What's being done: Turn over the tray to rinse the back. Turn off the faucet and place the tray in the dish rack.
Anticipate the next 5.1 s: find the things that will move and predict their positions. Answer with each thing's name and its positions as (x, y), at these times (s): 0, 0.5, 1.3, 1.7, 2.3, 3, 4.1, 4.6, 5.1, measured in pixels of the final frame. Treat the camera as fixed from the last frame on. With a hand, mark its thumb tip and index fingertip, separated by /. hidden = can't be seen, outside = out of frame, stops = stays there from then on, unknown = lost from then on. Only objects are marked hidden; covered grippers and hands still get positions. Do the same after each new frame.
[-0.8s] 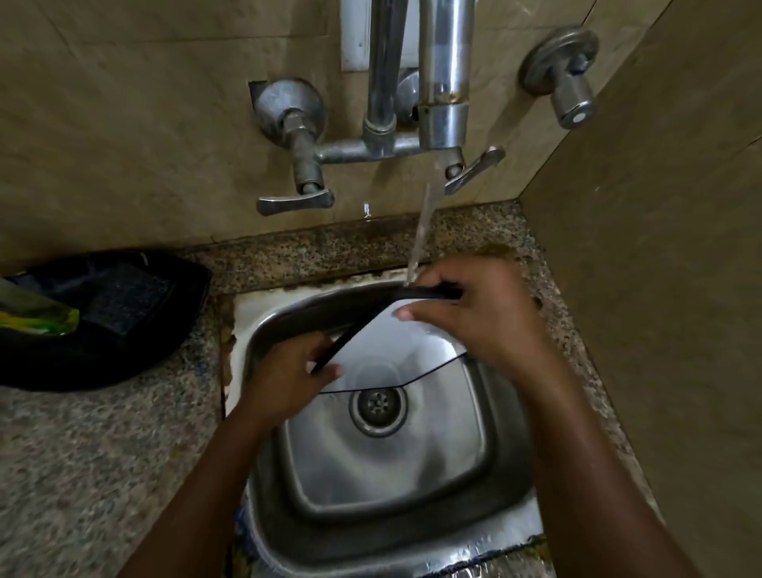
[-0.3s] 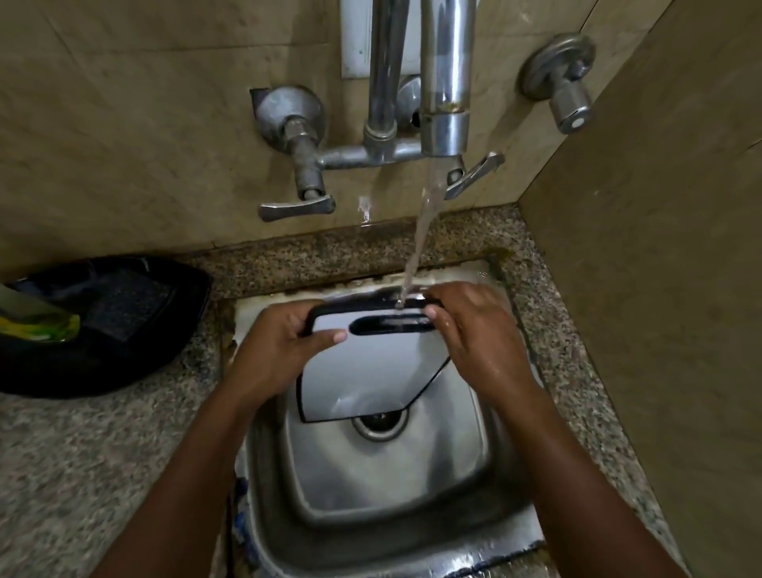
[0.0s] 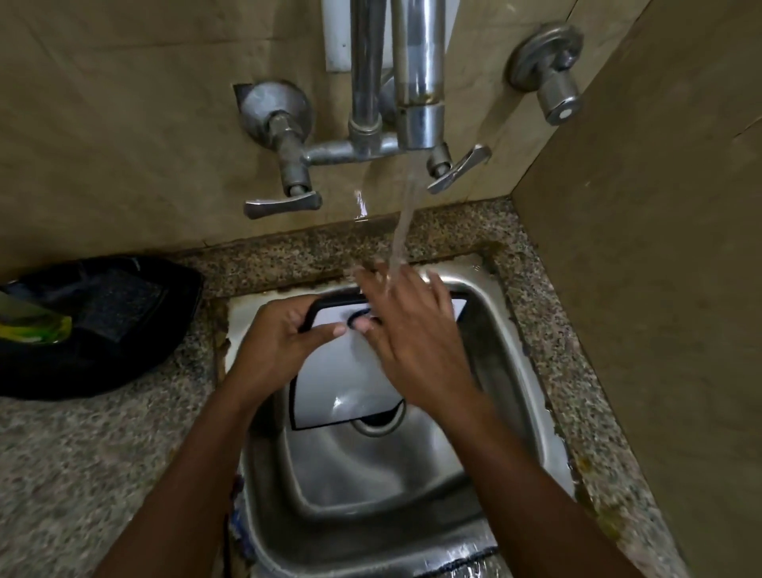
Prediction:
white cutting board tray with black rim: (363, 364) (375, 342) (376, 347) (384, 343) (408, 377) (356, 516) (495, 422) (452, 431) (85, 529)
chrome faucet lever handle: (458, 169) (456, 171) (446, 156) (446, 168) (446, 168) hidden hidden hidden hidden
left hand: (346, 321)/(352, 300) (328, 318)/(331, 296) (328, 316)/(333, 294) (326, 313)/(329, 291) (314, 340)/(316, 307) (129, 529)/(209, 397) (311, 381)/(340, 318) (279, 412)/(298, 323) unknown
right hand: (360, 312)/(367, 269) (493, 154)/(484, 153) (430, 158)/(461, 99) (505, 245)/(524, 224) (513, 293)/(505, 262) (556, 435)/(567, 369) (686, 292)/(693, 230) (616, 322)/(622, 264) (354, 373)/(323, 237)

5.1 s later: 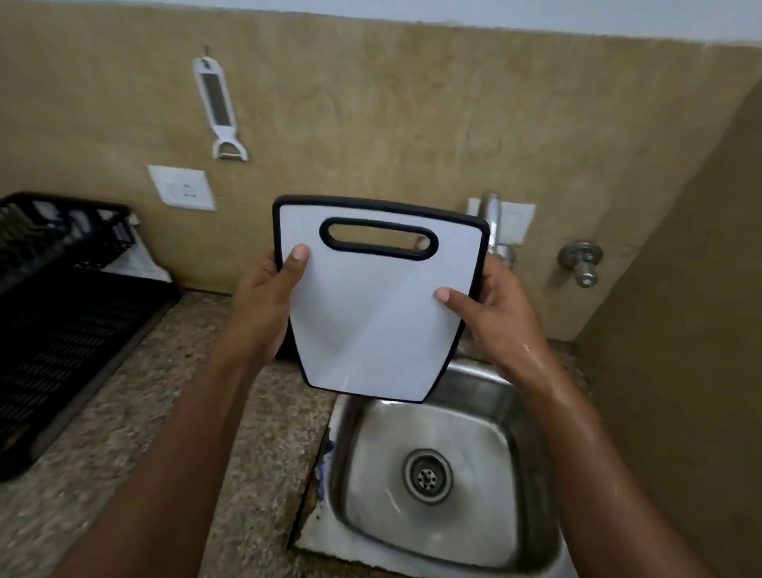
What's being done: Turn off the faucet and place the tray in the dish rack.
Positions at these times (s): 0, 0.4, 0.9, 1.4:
white cutting board tray with black rim: (374, 300) (177, 199) outside outside
left hand: (304, 251)/(321, 238) (69, 151)/(70, 136) outside outside
right hand: (440, 290)/(444, 253) (225, 160)/(219, 130) outside outside

